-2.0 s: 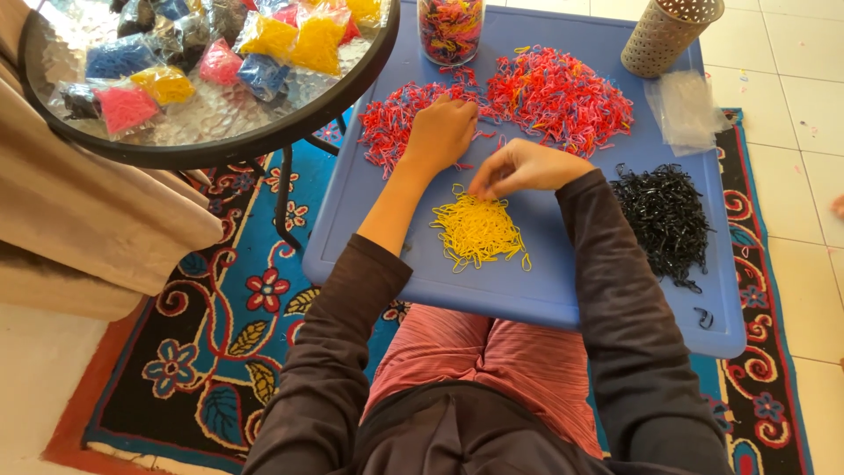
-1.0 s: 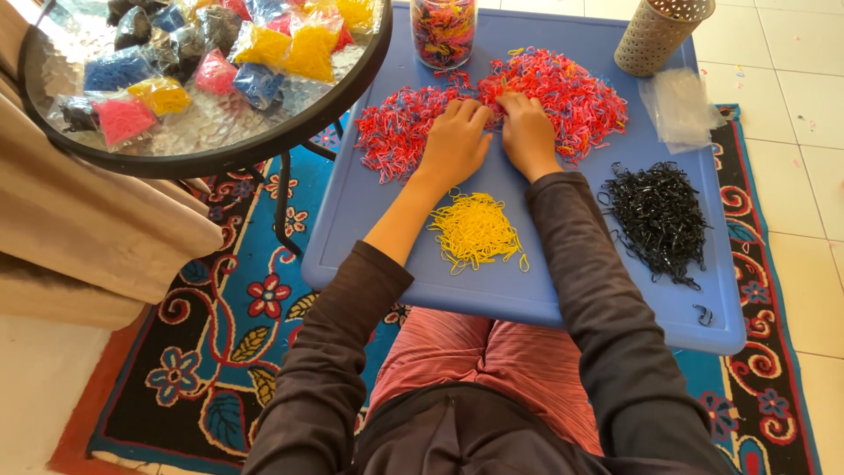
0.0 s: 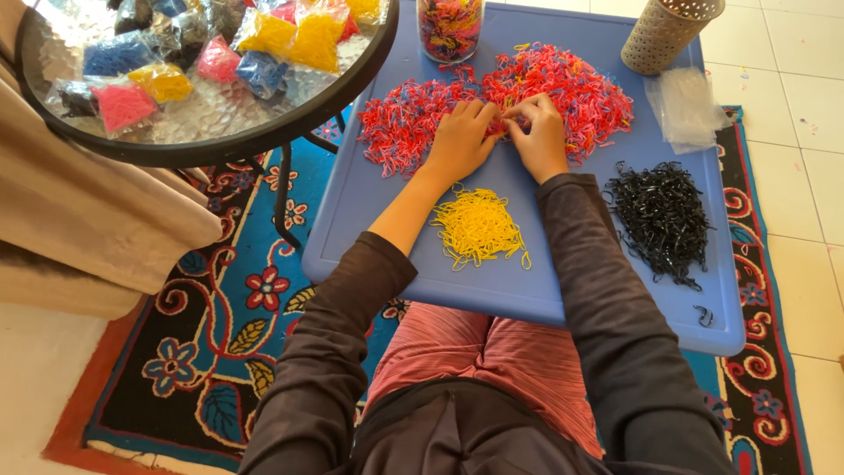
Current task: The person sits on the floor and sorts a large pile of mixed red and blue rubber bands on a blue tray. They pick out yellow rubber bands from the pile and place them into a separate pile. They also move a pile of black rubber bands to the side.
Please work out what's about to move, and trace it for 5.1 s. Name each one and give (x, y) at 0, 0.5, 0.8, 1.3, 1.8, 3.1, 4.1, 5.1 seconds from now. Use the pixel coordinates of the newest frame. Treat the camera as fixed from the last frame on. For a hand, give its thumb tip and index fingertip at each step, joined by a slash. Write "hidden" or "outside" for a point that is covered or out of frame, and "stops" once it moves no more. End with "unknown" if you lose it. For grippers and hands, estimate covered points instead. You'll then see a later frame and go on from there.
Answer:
left hand: (496, 139)/(496, 118) (497, 139)/(493, 131) (501, 129)/(495, 124) (495, 114)/(493, 117) (499, 117)/(496, 110) (508, 135)/(508, 116) (499, 138)/(496, 128) (501, 134)/(494, 126)
right hand: (504, 120)/(504, 115) (508, 110)/(511, 104) (517, 102)/(521, 96) (515, 106)/(521, 99) (500, 114)/(504, 109) (507, 136)/(500, 131) (513, 125)/(513, 115) (501, 125)/(509, 118)

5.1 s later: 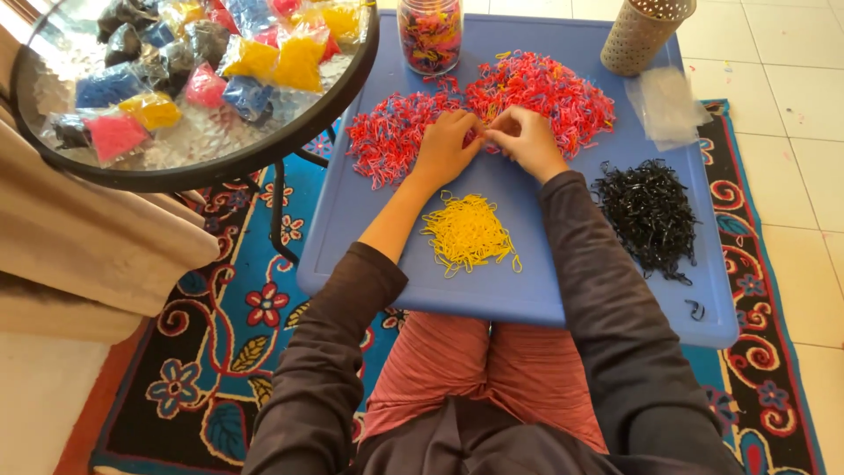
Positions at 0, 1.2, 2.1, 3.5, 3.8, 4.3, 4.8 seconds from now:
yellow rubber band: hidden hidden (478, 117) (477, 126) (476, 129) (467, 167) (445, 189)
left hand: (484, 143)/(477, 136) (477, 136)/(476, 109) (471, 126)/(467, 125) (479, 134)/(467, 120) (471, 134)/(460, 130) (466, 124)/(461, 121) (486, 130)/(482, 123)
right hand: (484, 134)/(491, 127) (487, 116)/(487, 117) (482, 120)/(483, 115) (484, 120)/(479, 118) (482, 126)/(478, 120) (476, 167)/(469, 165) (486, 130)/(487, 121)

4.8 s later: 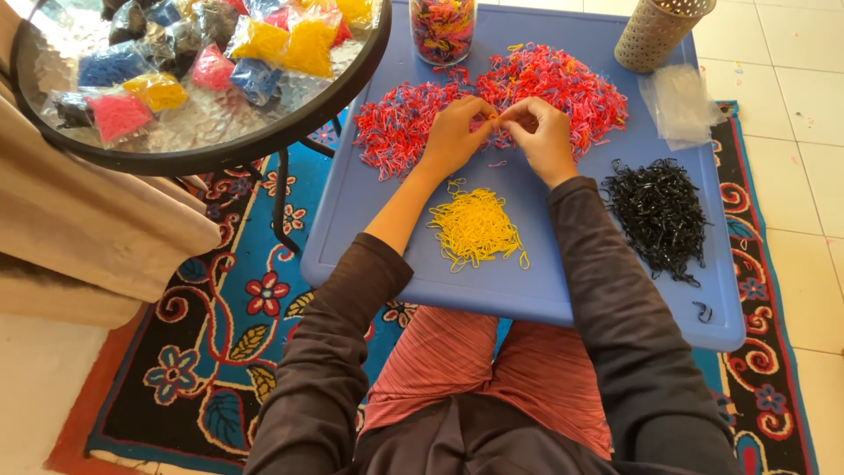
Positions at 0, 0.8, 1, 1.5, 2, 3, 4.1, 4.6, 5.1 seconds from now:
yellow rubber band: (497, 123) (502, 115) (480, 171) hidden hidden hidden hidden hidden hidden
yellow rubber band: hidden hidden hidden (502, 114) (484, 186) (484, 186) (484, 186) (484, 186) hidden
left hand: (499, 124)/(495, 117) (493, 115)/(488, 109) (488, 107)/(484, 103) (502, 112)/(500, 108) (462, 99)/(459, 92) (475, 133)/(473, 127) (479, 131)/(479, 96) (479, 131)/(472, 125) (481, 121)/(475, 120)
right hand: (499, 124)/(500, 115) (507, 119)/(508, 113) (487, 160)/(485, 156) (501, 117)/(501, 118) (487, 159)/(483, 165) (493, 130)/(493, 124) (511, 118)/(508, 102) (492, 132)/(494, 118) (498, 124)/(497, 114)

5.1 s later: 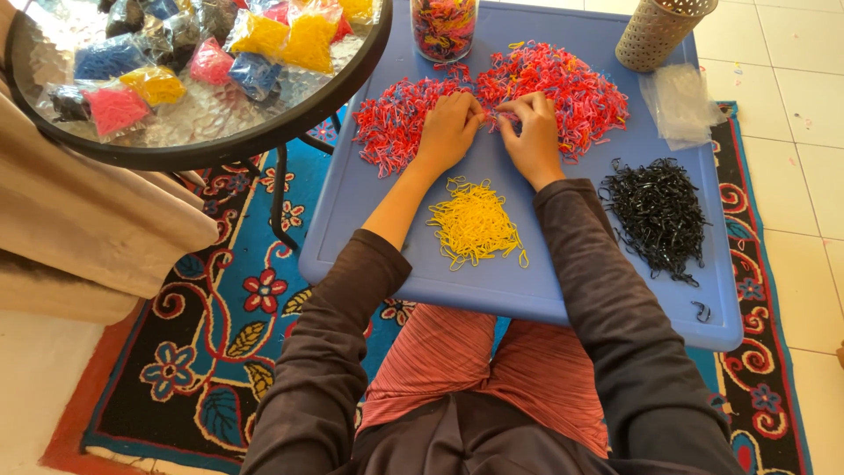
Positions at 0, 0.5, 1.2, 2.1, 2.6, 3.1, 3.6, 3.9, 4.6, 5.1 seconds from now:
left hand: (483, 117)/(477, 116) (482, 123)/(473, 122) (491, 117)/(486, 115) (487, 132)/(490, 115) (488, 129)/(480, 126) (492, 128)/(487, 123) (476, 113)/(479, 106) (499, 140)/(495, 130) (496, 131)/(494, 87) (489, 131)/(490, 117)
right hand: (500, 121)/(499, 110) (496, 112)/(505, 118) (491, 118)/(493, 111) (507, 131)/(512, 116) (522, 112)/(512, 106) (496, 127)/(499, 122) (498, 119)/(494, 120) (487, 81)/(483, 66) (533, 99)/(521, 79) (491, 123)/(496, 111)

